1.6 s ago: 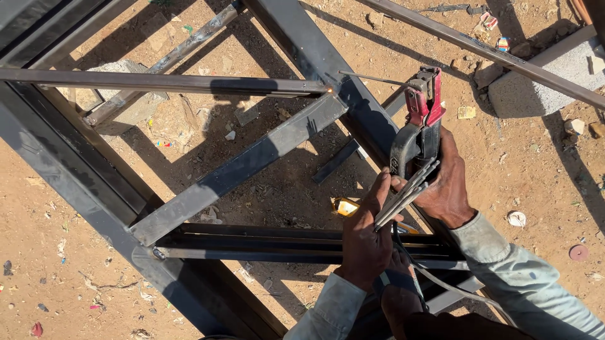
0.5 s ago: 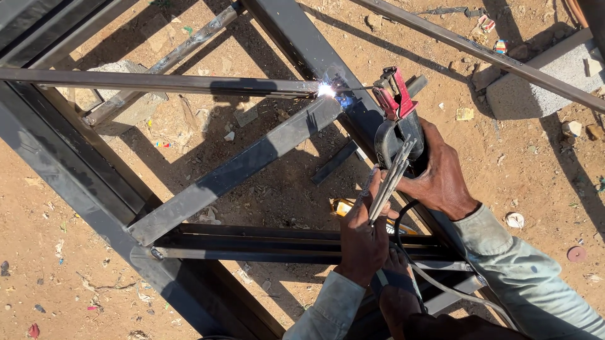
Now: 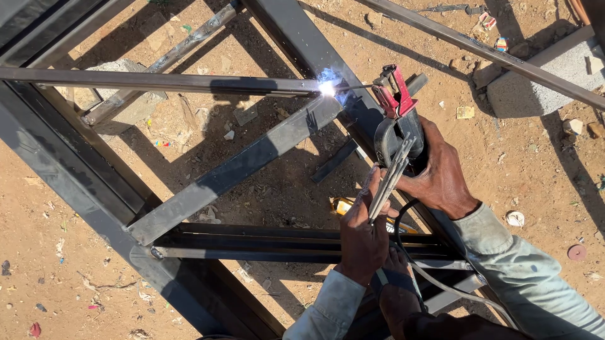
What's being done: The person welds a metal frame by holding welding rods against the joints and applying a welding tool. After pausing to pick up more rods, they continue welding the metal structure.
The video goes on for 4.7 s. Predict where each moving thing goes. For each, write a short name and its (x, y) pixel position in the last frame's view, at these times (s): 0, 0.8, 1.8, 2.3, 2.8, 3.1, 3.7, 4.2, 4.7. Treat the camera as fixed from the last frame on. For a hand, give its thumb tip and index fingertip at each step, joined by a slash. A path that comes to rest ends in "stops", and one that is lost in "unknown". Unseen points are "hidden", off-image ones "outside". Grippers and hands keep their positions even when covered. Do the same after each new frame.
red and black electrode holder: (400, 123) (404, 119) (415, 114) (403, 117) (401, 116) (401, 116) (404, 115) (400, 114) (398, 114)
bundle of welding rods: (391, 178) (400, 182) (413, 190) (399, 180) (398, 179) (398, 179) (400, 181) (396, 177) (395, 175)
left hand: (386, 200)/(377, 169) (386, 200)/(380, 170) (396, 202)/(389, 170) (389, 200)/(382, 168) stops

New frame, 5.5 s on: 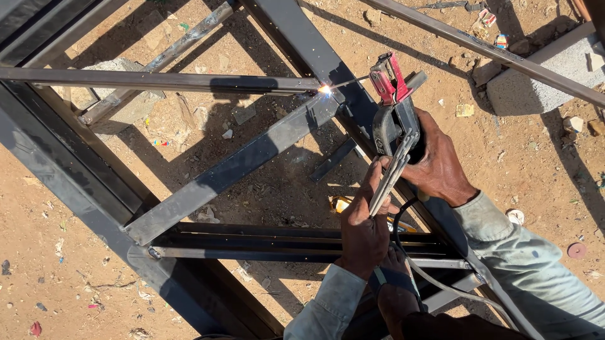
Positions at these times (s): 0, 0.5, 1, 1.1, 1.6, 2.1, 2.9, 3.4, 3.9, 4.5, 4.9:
red and black electrode holder: (395, 111) (400, 112) (398, 111) (397, 111) (396, 109) (484, 102) (409, 107) (403, 106) stops
bundle of welding rods: (393, 173) (398, 179) (395, 174) (395, 174) (395, 172) (409, 175) (412, 169) (403, 164) (402, 164) (407, 169) (406, 167)
left hand: (384, 194)/(379, 164) (388, 199)/(381, 167) (384, 193)/(381, 163) (385, 194)/(382, 165) (387, 194)/(380, 165) (397, 201)/(398, 170) (395, 195)/(392, 161) stops
right hand: (382, 164)/(404, 110) (386, 167)/(408, 112) (385, 163)/(405, 111) (385, 164)/(405, 111) (384, 162)/(404, 108) (467, 166)/(503, 93) (398, 157)/(414, 115) (392, 152)/(405, 110) stops

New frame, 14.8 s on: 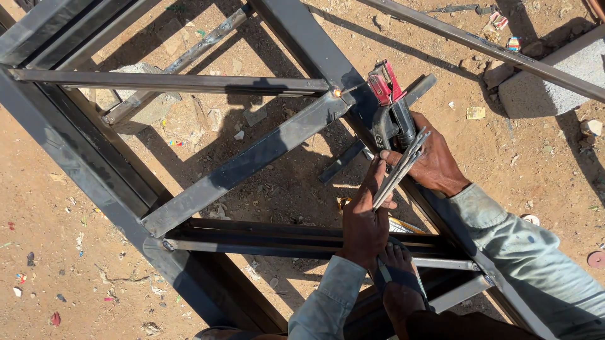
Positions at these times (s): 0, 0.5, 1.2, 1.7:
red and black electrode holder: (392, 112) (392, 113) (393, 112) (426, 138)
bundle of welding rods: (401, 169) (400, 168) (401, 167) (362, 144)
left hand: (386, 191)/(381, 160) (390, 190)/(382, 162) (391, 191)/(383, 162) (362, 177)/(363, 165)
right hand: (383, 157)/(396, 115) (384, 157)/(397, 114) (385, 157)/(399, 117) (401, 181)/(443, 139)

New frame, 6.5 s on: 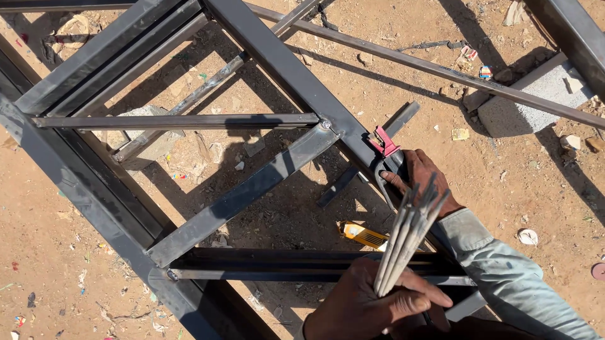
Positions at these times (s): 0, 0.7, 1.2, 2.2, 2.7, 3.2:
red and black electrode holder: (390, 162) (408, 138) (368, 130) stops
bundle of welding rods: (408, 238) (395, 203) (376, 173) stops
left hand: (422, 301)/(437, 300) (379, 216)/(377, 188) (365, 198)/(356, 172) (365, 197)/(356, 174) (368, 201)/(359, 180) (366, 200)/(353, 175)
right hand: (386, 176)/(402, 155) (405, 164)/(402, 154) (375, 152)/(377, 148) (369, 152)/(372, 146) stops

